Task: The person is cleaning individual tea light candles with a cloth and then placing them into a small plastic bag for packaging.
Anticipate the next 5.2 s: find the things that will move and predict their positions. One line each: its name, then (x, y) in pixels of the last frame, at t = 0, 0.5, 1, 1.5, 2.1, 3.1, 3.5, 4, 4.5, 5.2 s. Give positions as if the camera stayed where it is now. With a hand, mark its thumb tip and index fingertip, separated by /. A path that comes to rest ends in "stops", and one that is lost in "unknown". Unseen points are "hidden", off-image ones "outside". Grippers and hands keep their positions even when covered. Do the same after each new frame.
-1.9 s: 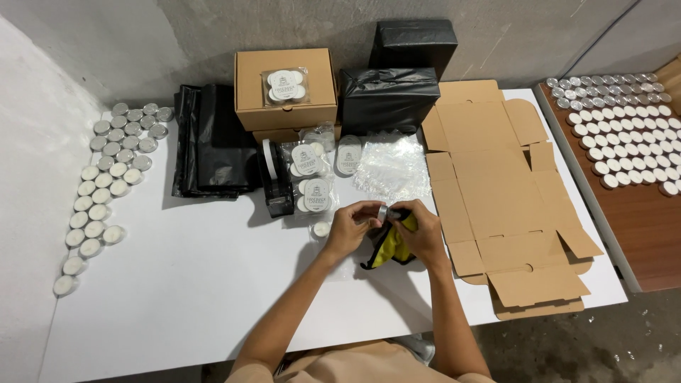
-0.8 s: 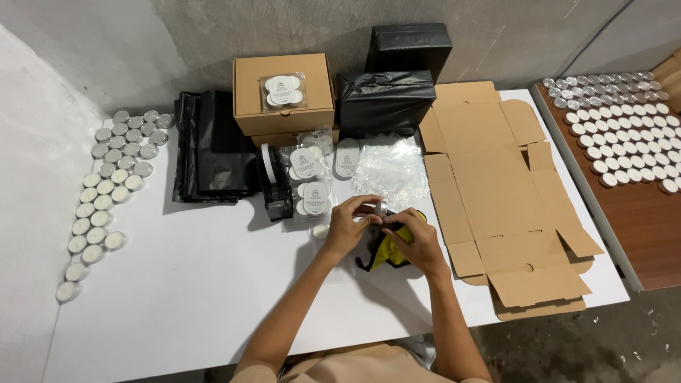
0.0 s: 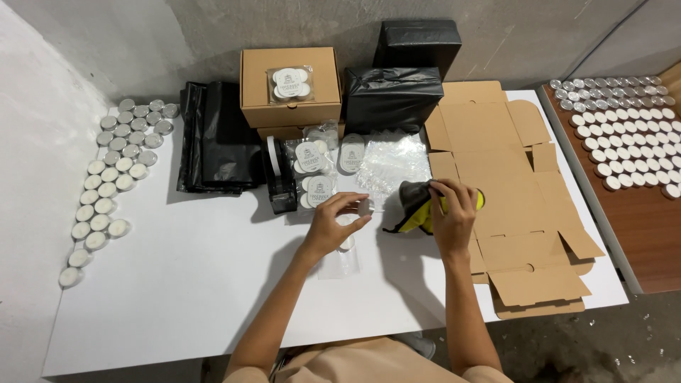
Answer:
yellow and gray cloth: (424, 210) (439, 211) stops
tea light candle: (365, 207) (352, 245) (341, 270) (335, 253) (327, 246) (323, 241) stops
small clear bag of tea lights: (342, 249) (342, 249) (328, 249) (330, 245) (329, 238) (322, 237) (323, 238) (326, 241) stops
white printed label: (351, 155) (351, 155) (351, 155) (351, 155) (351, 155) (351, 155) (351, 155) (351, 150) (376, 224) (340, 266)
left hand: (372, 219)/(367, 196) (340, 279)/(331, 244) (328, 264)/(324, 258) (331, 265)/(331, 261) (324, 266)/(323, 262) (323, 270)/(321, 270) (324, 268)/(323, 264) (326, 270)/(324, 268) (326, 268)/(323, 266) (327, 264)/(324, 264)
right hand: (433, 188)/(432, 183) (360, 255)/(357, 247) (342, 278)/(340, 274) (339, 262)/(339, 262) (330, 273)/(327, 250) (352, 168)/(350, 164) (361, 209)/(360, 205) (354, 162)/(353, 163) (359, 223)/(359, 222) (336, 286)/(341, 291)

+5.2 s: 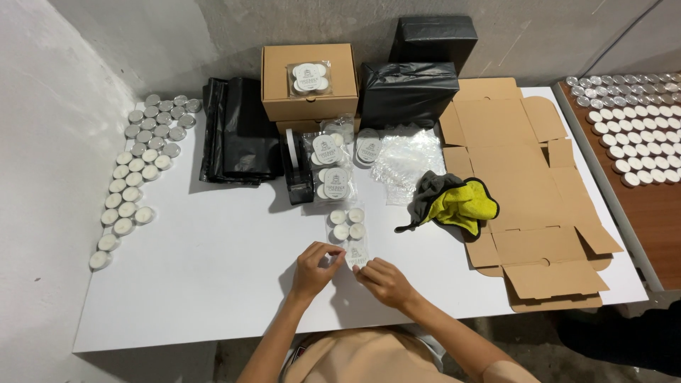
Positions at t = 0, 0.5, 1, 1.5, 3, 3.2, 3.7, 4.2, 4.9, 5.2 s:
white printed label: (358, 254) (346, 223) (346, 221) hidden hidden hidden hidden hidden hidden hidden
left hand: (345, 252)/(342, 252) (347, 256)/(344, 255) (335, 259)/(340, 250) (332, 241)/(331, 240) (282, 190)/(279, 187) (297, 173)/(293, 177) (294, 175)/(290, 181) (296, 180)/(293, 185) (302, 200)/(300, 200) (304, 202)/(302, 200)
right hand: (354, 273)/(359, 279) (345, 247)/(357, 256) (372, 252)/(363, 241) (374, 239)/(369, 219) (358, 251)/(351, 232) (356, 248)/(350, 226) (356, 246)/(350, 224) stops

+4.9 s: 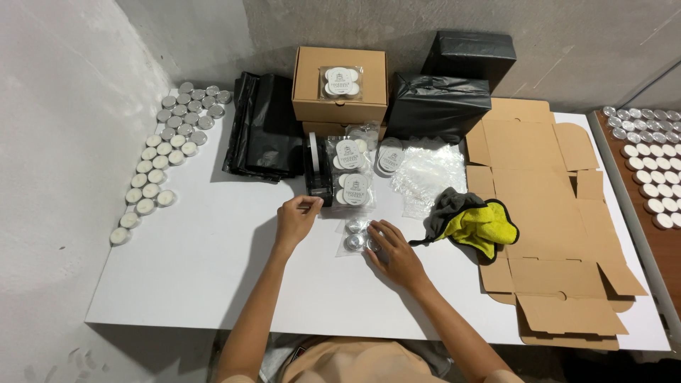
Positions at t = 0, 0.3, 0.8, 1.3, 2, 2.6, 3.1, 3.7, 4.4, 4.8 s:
piece of clear tape: hidden hidden hidden hidden (318, 193) (318, 192) (316, 196) (316, 198) (334, 209) (348, 211)
left hand: (321, 201)/(318, 201) (323, 203)/(320, 201) (317, 202)/(316, 200) (316, 199)/(314, 198) (321, 195)/(318, 204) (319, 191)/(320, 209) (320, 199)/(318, 203) (318, 199)/(317, 204) (331, 218)/(335, 211) (342, 218)/(345, 207)
right hand: (367, 250)/(367, 227) (367, 250)/(367, 226) (367, 250)/(367, 227) (368, 250)/(368, 227) (367, 250)/(367, 227) (368, 253)/(373, 223) (324, 213)/(319, 193) (323, 209)/(322, 193) (340, 216)/(337, 203) (348, 216)/(350, 216)

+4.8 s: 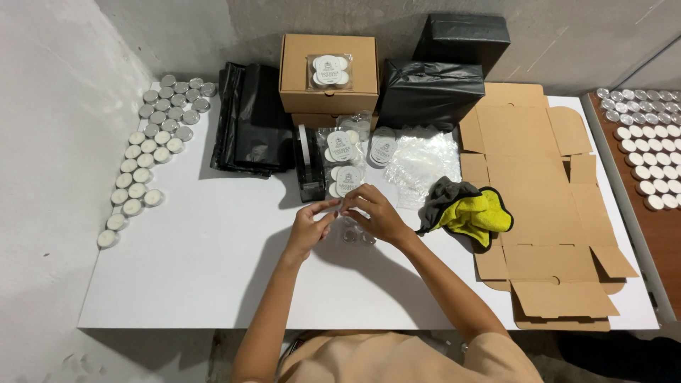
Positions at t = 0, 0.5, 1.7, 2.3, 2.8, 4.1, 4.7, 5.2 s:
small clear bag of tea lights: (358, 231) (358, 228) (365, 235) (367, 230) (363, 231) (364, 231) (374, 231) (371, 230)
piece of clear tape: (342, 205) (392, 189) (377, 221) (375, 224) (363, 226) hidden hidden hidden
left hand: (336, 213)/(339, 201) (345, 216)/(337, 207) (363, 249)/(359, 226) (364, 247)/(359, 228) (364, 247)/(358, 231) (364, 248)/(362, 239) (361, 241)/(363, 229) (345, 237)/(344, 230)
right hand: (342, 210)/(344, 211) (386, 199)/(391, 185) (374, 254)/(383, 225) (378, 227)/(377, 224) (367, 227)/(367, 225) (366, 224)/(373, 210) (384, 241)/(380, 228) (378, 249)/(376, 217)

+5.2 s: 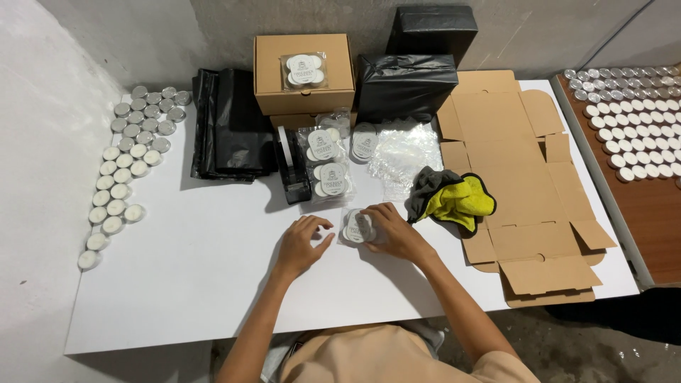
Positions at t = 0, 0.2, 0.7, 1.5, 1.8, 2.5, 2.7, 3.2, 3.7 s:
yellow and gray cloth: (452, 198) (452, 198) (452, 198) (450, 195) (435, 192) (397, 189) (403, 186) (400, 141) (402, 145)
small clear bag of tea lights: (359, 227) (358, 211) (329, 176) stops
white printed label: (360, 226) (355, 210) (325, 175) stops
left hand: (333, 236)/(331, 229) (297, 214)/(285, 208) (293, 196)/(281, 177) (271, 194)/(261, 189) (266, 194)/(256, 188) (294, 200)/(272, 179) stops
right hand: (367, 245)/(362, 214) (360, 226)/(354, 195) (339, 194)/(321, 178) (428, 208)/(441, 174) (440, 201)/(431, 189) (399, 205)/(392, 205) (410, 188)/(402, 196) (394, 167)/(382, 150) (449, 188)/(469, 171)

